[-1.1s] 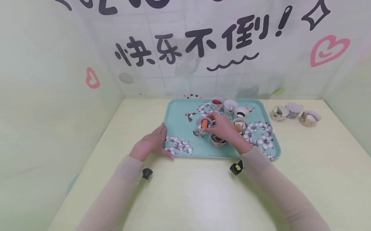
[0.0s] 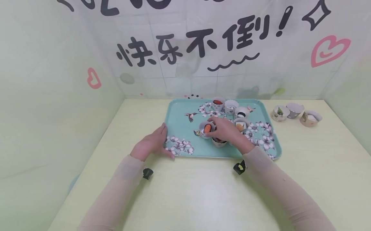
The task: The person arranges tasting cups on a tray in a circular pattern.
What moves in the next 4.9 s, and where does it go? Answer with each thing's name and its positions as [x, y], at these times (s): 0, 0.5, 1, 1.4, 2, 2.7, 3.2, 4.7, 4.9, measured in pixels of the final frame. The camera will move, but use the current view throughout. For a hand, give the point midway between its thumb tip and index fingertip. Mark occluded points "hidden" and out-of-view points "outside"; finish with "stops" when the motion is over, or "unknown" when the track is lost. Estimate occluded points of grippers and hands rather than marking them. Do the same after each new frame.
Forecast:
right hand: [201, 128] [202, 127] [204, 125] [208, 124] [214, 122] [221, 120] [229, 119] [252, 120] [255, 120]

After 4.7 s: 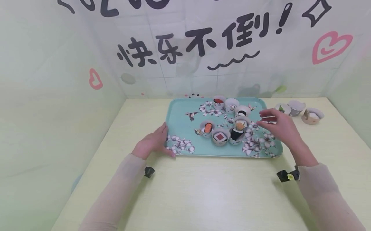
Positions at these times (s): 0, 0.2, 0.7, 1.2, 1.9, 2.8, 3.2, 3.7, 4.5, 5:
white paper cup with green-topped sushi: [282, 110] [282, 110] [282, 110] [282, 110] [282, 110] [282, 112] [282, 111] [279, 111] [278, 110] [275, 105]
right hand: [252, 118] [256, 118] [265, 118] [274, 116] [280, 114] [282, 113] [282, 111] [278, 110] [277, 108] [273, 102]

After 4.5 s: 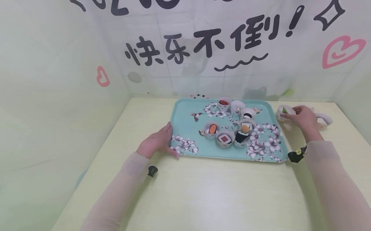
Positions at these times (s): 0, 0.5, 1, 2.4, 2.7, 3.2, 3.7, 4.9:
white paper cup with green-topped sushi: [285, 114] [283, 108] [270, 104] [216, 110] [213, 112] [210, 117] stops
right hand: [283, 111] [280, 106] [266, 102] [213, 108] [209, 111] [207, 115] [208, 114] [248, 105]

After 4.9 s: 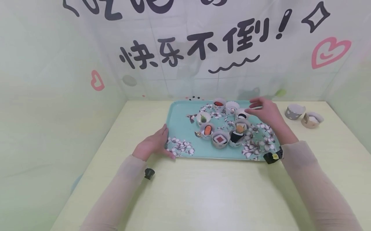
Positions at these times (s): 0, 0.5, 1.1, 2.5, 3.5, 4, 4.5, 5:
tan paper cup with white sushi: [312, 120] [312, 120] hidden [311, 121] [304, 113] [274, 104] [232, 101] [209, 103]
right hand: [241, 105] [258, 106] [279, 105] [309, 118] [301, 111] [270, 102] [229, 99] [205, 103]

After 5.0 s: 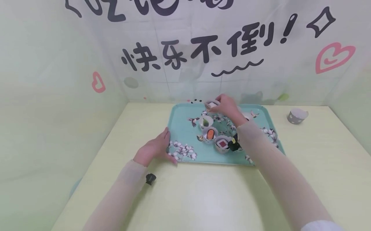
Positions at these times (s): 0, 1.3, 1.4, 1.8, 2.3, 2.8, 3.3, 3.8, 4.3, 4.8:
tan paper cup with white sushi: [212, 107] [201, 116] stops
gray polka-dot paper cup: [297, 116] [297, 116] [297, 116] [297, 116] [297, 116] [297, 116] [298, 117] [295, 115] [270, 102] [234, 98]
right hand: [208, 106] [201, 118] [202, 115] [220, 103] [262, 98] [299, 100] [298, 112] [292, 112] [265, 100] [228, 96]

